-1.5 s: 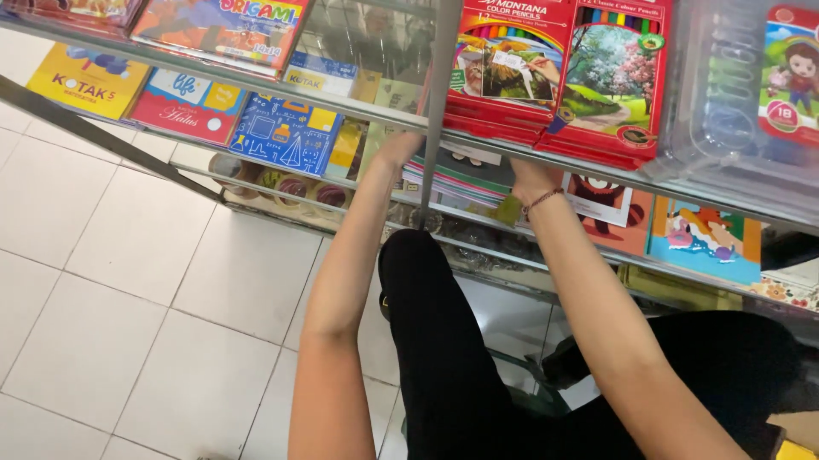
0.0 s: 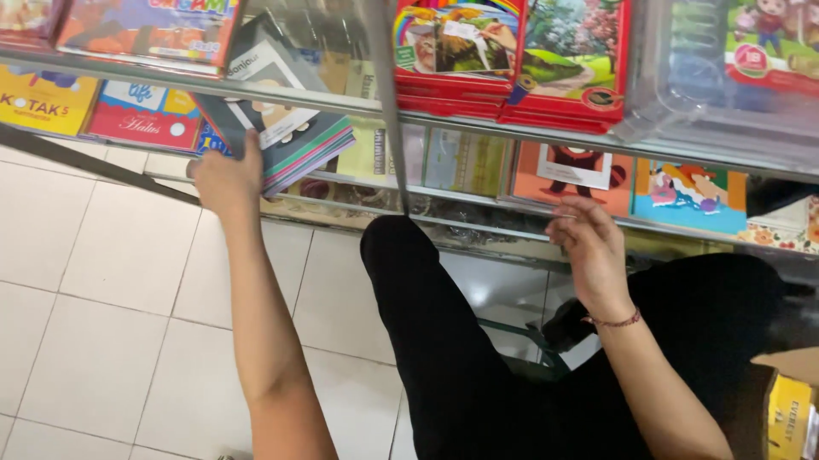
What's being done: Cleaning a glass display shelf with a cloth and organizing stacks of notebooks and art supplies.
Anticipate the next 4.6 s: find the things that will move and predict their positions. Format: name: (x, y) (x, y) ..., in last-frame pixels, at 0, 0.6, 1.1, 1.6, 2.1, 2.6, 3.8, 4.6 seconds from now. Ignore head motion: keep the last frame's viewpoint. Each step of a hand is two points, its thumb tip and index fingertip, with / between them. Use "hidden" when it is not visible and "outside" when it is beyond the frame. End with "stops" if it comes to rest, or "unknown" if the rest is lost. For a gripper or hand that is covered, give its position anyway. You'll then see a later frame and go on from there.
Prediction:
stack of notebooks with grey bunny cover: (273, 105) (294, 113) stops
stack of notebooks with orange red panda cover: (573, 171) (573, 171) (592, 154) (600, 165) (565, 196) (563, 265) outside outside
left hand: (254, 135)/(222, 161) (543, 163)/(509, 150) (548, 134)/(537, 129) (560, 146)/(534, 147) (516, 217)/(505, 212) (520, 300)/(506, 276) (715, 314)/(713, 282) (624, 314)/(626, 291)
right hand: (570, 221)/(565, 201) (610, 227)/(627, 207) (617, 228)/(630, 204) (621, 232)/(631, 209) (609, 223)/(579, 215) (588, 295)/(582, 268) outside outside

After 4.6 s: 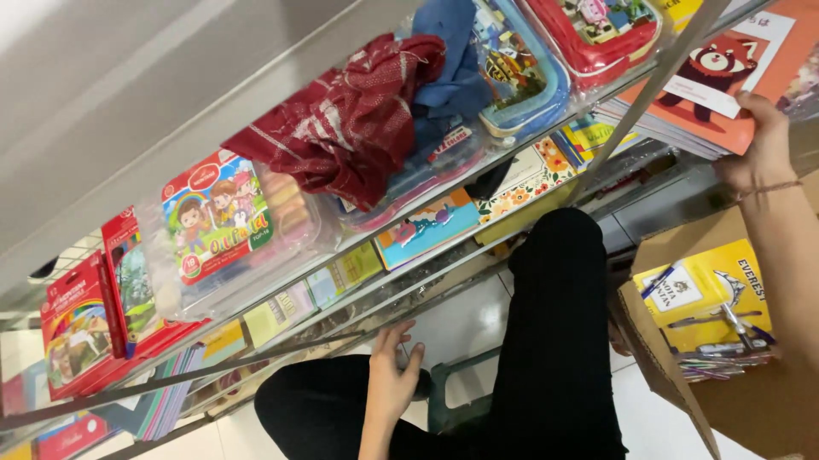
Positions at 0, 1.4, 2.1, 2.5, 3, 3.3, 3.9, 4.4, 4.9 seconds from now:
stack of notebooks with orange red panda cover: (717, 70) (655, 90) (650, 86) (655, 75) (665, 69) (665, 69) hidden hidden hidden
blue cloth: (448, 70) (377, 67) (370, 44) (307, 81) (205, 254) (357, 363) (321, 322) (314, 244) (319, 229)
red striped cloth: (343, 121) (343, 121) (402, 122) (395, 138) (411, 78) stops
left hand: (419, 347)/(413, 324) (349, 35)/(333, 34) (243, 29)/outside (220, 124)/(224, 60) (153, 284)/(166, 253) (281, 347)/(300, 338) (197, 371)/(235, 330) (303, 292)/(279, 267) (298, 244)/(280, 231)
right hand: (746, 99)/(736, 84) (666, 84)/(653, 84) (664, 78)/(651, 86) (698, 63)/(681, 79) (753, 110)/(777, 97) (504, 320)/(476, 256) (337, 308)/(334, 300) (317, 285)/(295, 262) (311, 242)/(307, 219)

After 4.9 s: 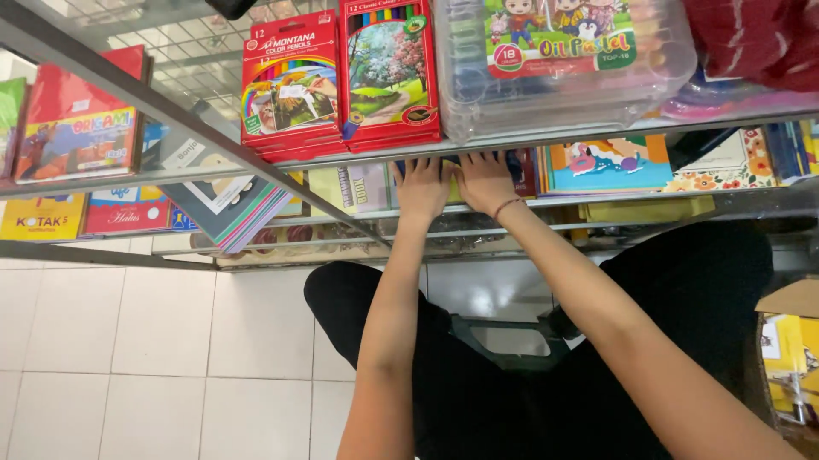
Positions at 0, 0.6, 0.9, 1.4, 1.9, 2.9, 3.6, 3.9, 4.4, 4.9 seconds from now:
blue cloth: (454, 164) (445, 176) (437, 179) (424, 184) (417, 188) (450, 186) (441, 226) (415, 210) (479, 216) (515, 229)
left hand: (451, 169)/(434, 148) (439, 191)/(427, 167) (419, 179)/(415, 165) (415, 209)/(402, 178) (396, 226)/(390, 201) (428, 220)/(428, 191) (419, 257)/(423, 229) (406, 247)/(383, 223) (480, 245)/(458, 222) (490, 260)/(493, 232)
right hand: (458, 173)/(461, 148) (452, 205)/(444, 172) (438, 194)/(433, 171) (430, 215)/(421, 182) (424, 232)/(414, 193) (466, 216)/(460, 186) (469, 270)/(455, 238) (428, 252)/(412, 225) (502, 256)/(485, 230) (509, 263)/(504, 234)

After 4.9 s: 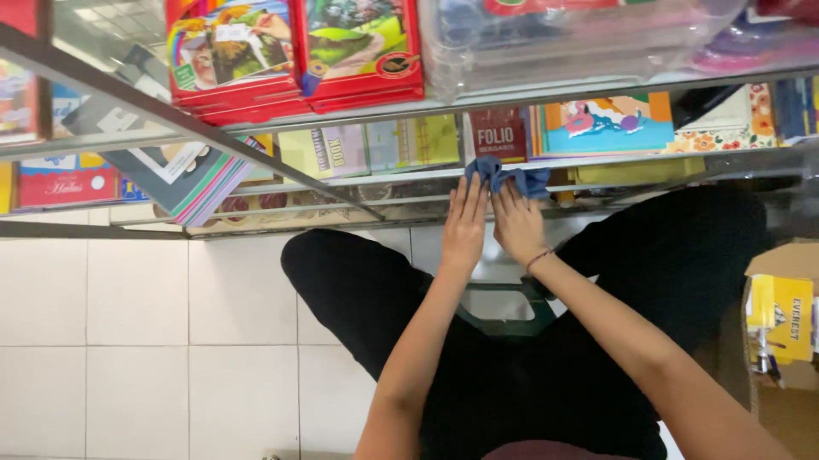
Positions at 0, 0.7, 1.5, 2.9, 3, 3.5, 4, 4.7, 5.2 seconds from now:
blue cloth: (505, 178) (376, 177) (556, 162) (704, 161) (672, 168) (500, 173) (431, 132) (464, 123) (399, 109)
left hand: (479, 210)/(483, 180) (376, 226)/(367, 193) (542, 205)/(542, 171) (654, 197)/(678, 166) (621, 204)/(642, 172) (465, 213)/(472, 182) (420, 170)/(416, 135) (437, 159)/(449, 135) (371, 111)/(370, 102)
right hand: (499, 214)/(494, 185) (405, 207)/(377, 188) (556, 201)/(553, 170) (621, 177)/(648, 152) (592, 187)/(616, 161) (474, 220)/(474, 182) (432, 176)/(437, 131) (490, 158)/(483, 121) (413, 110)/(392, 96)

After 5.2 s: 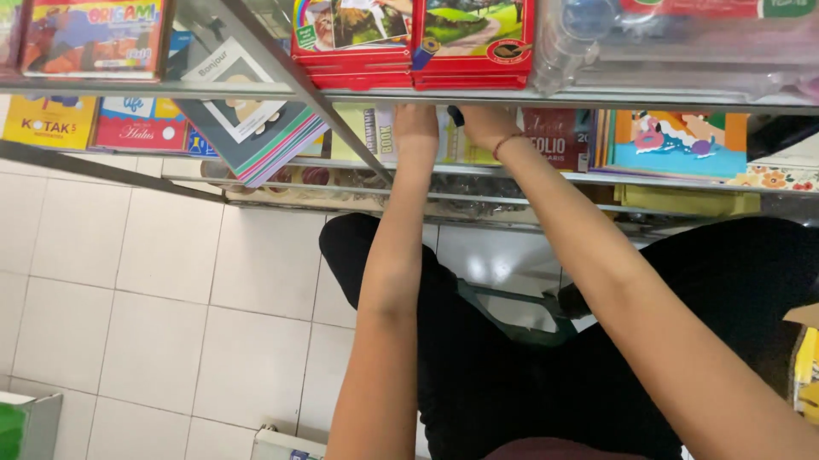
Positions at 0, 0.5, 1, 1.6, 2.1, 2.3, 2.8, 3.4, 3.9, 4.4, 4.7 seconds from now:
stack of notebooks with grey bunny cover: (243, 102) (243, 102) (243, 102) (243, 102) (236, 130) (238, 135) (235, 128) (236, 107) (225, 261) (381, 304) (402, 284)
blue cloth: (454, 116) (408, 118) (422, 166) (478, 206) (412, 6) (416, 33) (434, 43) (459, 60) stops
left hand: (427, 114)/(427, 106) (408, 149)/(397, 124) (424, 184)/(416, 168) (319, 273)/(314, 248) (221, 185)/(244, 181) (224, 182)/(247, 183) (225, 159)/(242, 173) (213, 140)/(228, 141) (218, 326)/(225, 314) (358, 384)/(344, 349) (378, 355)/(356, 318)
right hand: (469, 119)/(451, 103) (435, 156)/(410, 134) (458, 198)/(431, 180) (501, 210)/(519, 187) (483, 39)/outside (469, 58)/(473, 1) (520, 93)/(532, 57) (596, 208)/(605, 182) (440, 287)/(425, 251) (421, 287)/(407, 282) (443, 302)/(439, 258)

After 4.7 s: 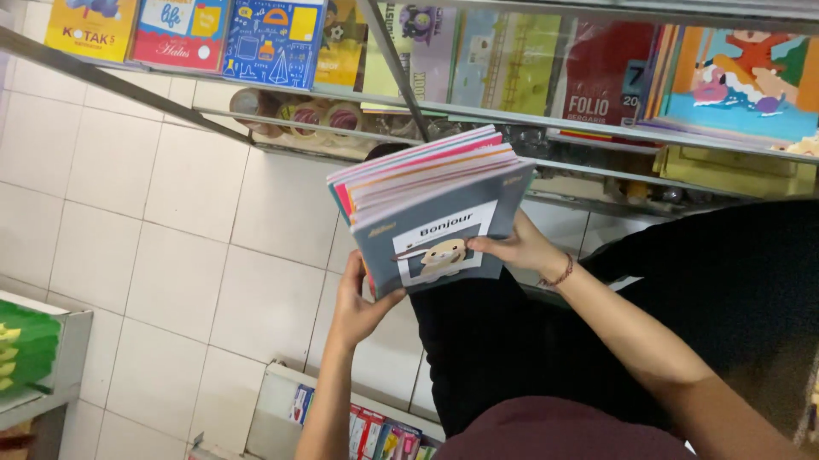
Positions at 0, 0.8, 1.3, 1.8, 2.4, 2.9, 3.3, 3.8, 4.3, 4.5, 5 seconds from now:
stack of notebooks with grey bunny cover: (433, 220) (420, 287) (418, 307) (434, 335) (442, 334) (459, 319) (485, 266) (542, 169) (532, 131) (525, 108) (488, 100)
left hand: (402, 292)/(381, 255) (409, 321)/(352, 274) (415, 353)/(334, 284) (414, 354)/(352, 294) (419, 336)/(362, 283) (439, 331)/(373, 275) (434, 297)/(404, 260) (491, 205)/(486, 220) (482, 154)/(478, 174) (457, 137)/(459, 158) (378, 99)/(383, 111)
right hand: (471, 245)/(469, 200) (459, 300)/(463, 231) (461, 314)/(469, 236) (468, 331)/(475, 262) (470, 334)/(478, 274) (486, 323)/(495, 245) (490, 275)/(480, 253) (565, 193)/(575, 168) (559, 201)/(541, 200) (562, 160)/(562, 171) (534, 93)/(525, 91)

